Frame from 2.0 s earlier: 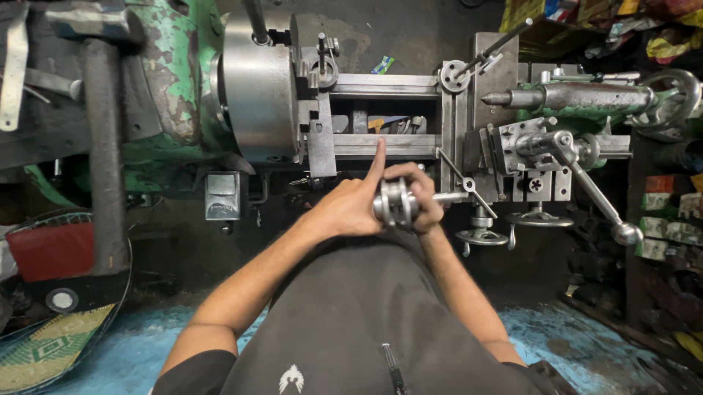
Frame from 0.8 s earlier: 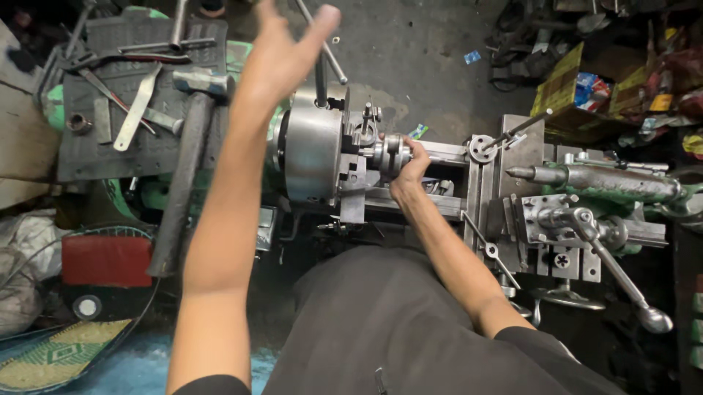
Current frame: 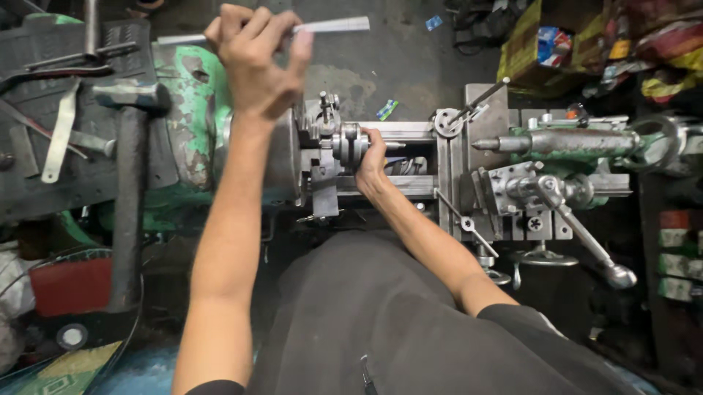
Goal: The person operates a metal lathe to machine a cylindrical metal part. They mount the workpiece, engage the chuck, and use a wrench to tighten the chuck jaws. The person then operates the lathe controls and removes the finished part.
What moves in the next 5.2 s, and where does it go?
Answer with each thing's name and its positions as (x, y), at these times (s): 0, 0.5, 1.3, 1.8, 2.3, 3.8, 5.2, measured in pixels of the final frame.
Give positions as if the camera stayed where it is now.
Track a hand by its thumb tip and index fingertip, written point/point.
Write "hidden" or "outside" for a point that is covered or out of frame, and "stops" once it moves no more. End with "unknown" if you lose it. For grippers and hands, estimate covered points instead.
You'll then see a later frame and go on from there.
T-handle chuck key: (269, 33) (244, 41) (217, 59) (212, 37) hidden (265, 260) (289, 252)
left hand: (310, 41)/(296, 29) (273, 59)/outside (292, 34)/(256, 10) (281, 53)/(269, 33) unknown
right hand: (366, 127)/(346, 129) (366, 126)/(343, 128) (365, 123)/(346, 127) (368, 122)/(351, 128) (382, 147)/(375, 140) (379, 217)/(374, 212) (334, 274)/(329, 272)

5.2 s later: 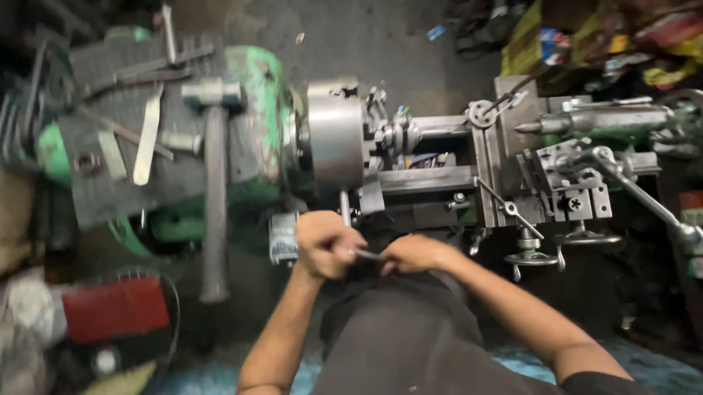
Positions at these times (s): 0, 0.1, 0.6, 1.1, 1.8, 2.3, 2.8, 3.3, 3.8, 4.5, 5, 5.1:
T-handle chuck key: (350, 244) (345, 218) (344, 237) (341, 237) (340, 241) (344, 240) (344, 240) (346, 244) (345, 250) (370, 273) (314, 262) (307, 259)
left hand: (350, 234)/(353, 240) (400, 244)/(393, 241) (293, 233)/(300, 232) (235, 236)/(251, 243) (214, 233)/(226, 219) (205, 239)/(230, 226) (293, 194)/(312, 204) (286, 222)/(302, 229) (310, 218)/(310, 221) (370, 285)/(375, 273) (326, 258)/(319, 252) (322, 249)/(314, 244)
right hand: (390, 265)/(383, 265) (362, 265)/(355, 263) (305, 262)/(298, 249) (361, 217)/(349, 220) (336, 262)/(342, 245) (337, 262)/(339, 246) (330, 244)/(334, 236) (331, 250)/(341, 245) (336, 263)/(338, 256) (386, 287)/(370, 261) (507, 227)/(523, 214) (520, 227)/(532, 218)

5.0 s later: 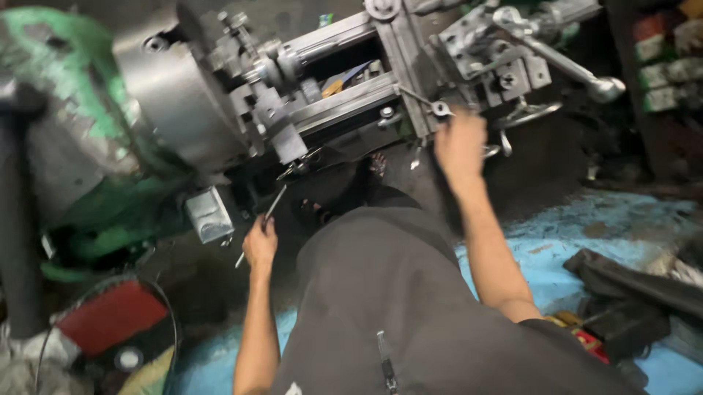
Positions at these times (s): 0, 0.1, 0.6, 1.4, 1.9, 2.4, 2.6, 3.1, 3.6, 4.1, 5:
round steel lathe chuck: (181, 93) (181, 93) (181, 93) (181, 93) (198, 84) (192, 86) (188, 80) (196, 92) (191, 86) (185, 88) (193, 89)
two-handled die holder wrench: (440, 109) (440, 109) (442, 111) (354, 37) (339, 34) (337, 31) (339, 23) (338, 22) (340, 35) (340, 35) (352, 27)
left hand: (273, 215)/(266, 211) (266, 208)/(258, 205) (255, 194)/(242, 179) (194, 113)/(180, 102) outside/(90, 3) (164, 58)/(116, 68) (218, 126)/(197, 140) (234, 180)/(221, 181) (211, 161)/(200, 150) (194, 145)/(191, 150) (142, 55)/(101, 44)
right hand: (438, 128)/(451, 109) (455, 122)/(465, 109) (458, 132)/(464, 119) (364, 32)/(348, 22) (343, 32)/(334, 12) (340, 34)/(334, 10) (339, 35)/(336, 11) (340, 37)/(336, 12) (333, 37)/(332, 4) (335, 38)/(332, 8) (342, 35)/(346, 6)

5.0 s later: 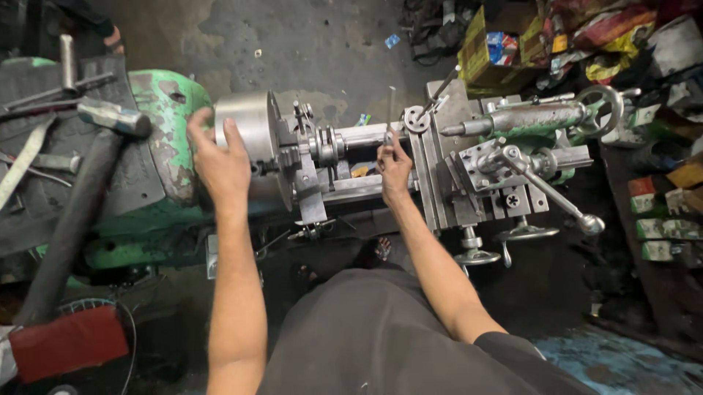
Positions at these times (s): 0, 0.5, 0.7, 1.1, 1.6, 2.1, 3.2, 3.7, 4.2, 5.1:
two-handled die holder wrench: (390, 136) (380, 136) (380, 136) (379, 136) (380, 133) (379, 135) (376, 139) (376, 139) (378, 144) (375, 139)
left hand: (230, 122)/(205, 108) (224, 151)/(203, 149) (238, 197)/(230, 207) (251, 239)/(244, 235) (219, 256)/(198, 250) (246, 260)/(207, 246) (246, 254)/(207, 247) stops
right hand: (380, 139)/(388, 120) (376, 143)/(381, 126) (377, 143)/(381, 127) (378, 143)/(381, 128) (377, 144)/(382, 128) (377, 145)/(382, 130) (508, 149)/(472, 186) (417, 144)/(400, 147) (396, 150)/(386, 139) (379, 164)/(370, 162)

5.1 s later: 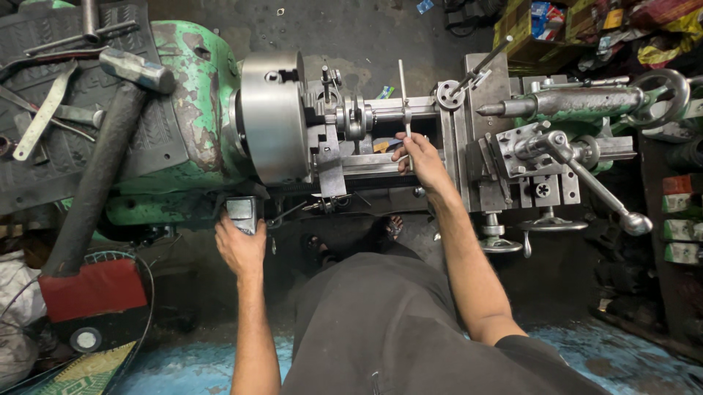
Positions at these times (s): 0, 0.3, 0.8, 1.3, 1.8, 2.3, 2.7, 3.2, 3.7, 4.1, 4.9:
two-handled die holder wrench: (406, 112) (407, 112) (407, 113) (421, 126) (411, 116) (416, 113) (420, 129) (416, 157) (463, 190) (466, 184) (467, 182)
left hand: (262, 220)/(223, 209) (263, 221)/(233, 209) (274, 222)/(239, 208) (274, 222)/(240, 207) (274, 221)/(239, 206) (273, 221)/(240, 206) (263, 220)/(226, 211) (255, 230)/(224, 218) (262, 231)/(223, 211) (264, 224)/(223, 209) (278, 206)/(270, 206)
right hand: (407, 139)/(397, 136) (406, 141)/(397, 142) (408, 142)/(400, 138) (429, 146)/(420, 149) (428, 136)/(405, 149) (419, 133)/(410, 146) (424, 149)/(416, 163) (426, 178)/(420, 191) (467, 206)/(468, 209) (475, 202)/(482, 202) (391, 223)/(385, 218)

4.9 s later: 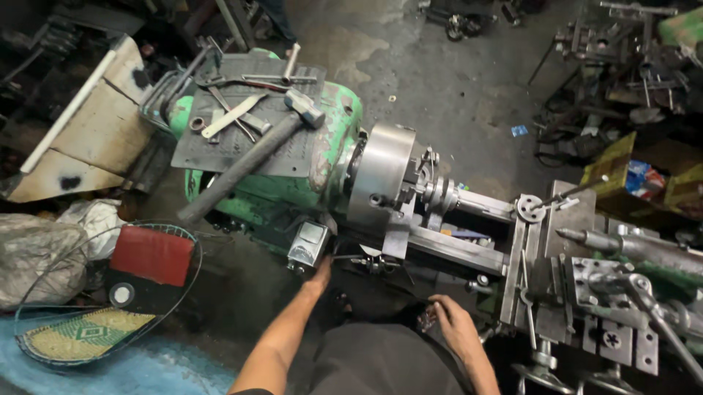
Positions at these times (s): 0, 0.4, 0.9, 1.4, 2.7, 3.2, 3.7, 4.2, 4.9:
T-handle chuck key: hidden (350, 285) (419, 284) (450, 250) (371, 173) (376, 127) (374, 133) (365, 177) (352, 238)
left hand: (338, 249)/(330, 246) (364, 285)/(360, 276) (414, 253)/(415, 246) (365, 138)/(366, 129) (396, 185)/(371, 163) (376, 128)/(359, 115) (355, 122)/(353, 125) (368, 192)/(356, 167) (377, 231)/(351, 226)
right hand: (437, 307)/(432, 299) (419, 301)/(417, 290) (424, 300)/(426, 286) (436, 259)/(439, 254) (618, 250)/(632, 238) (607, 262)/(621, 273) (600, 264)/(618, 273) (601, 263)/(619, 273) (613, 264)/(619, 278)

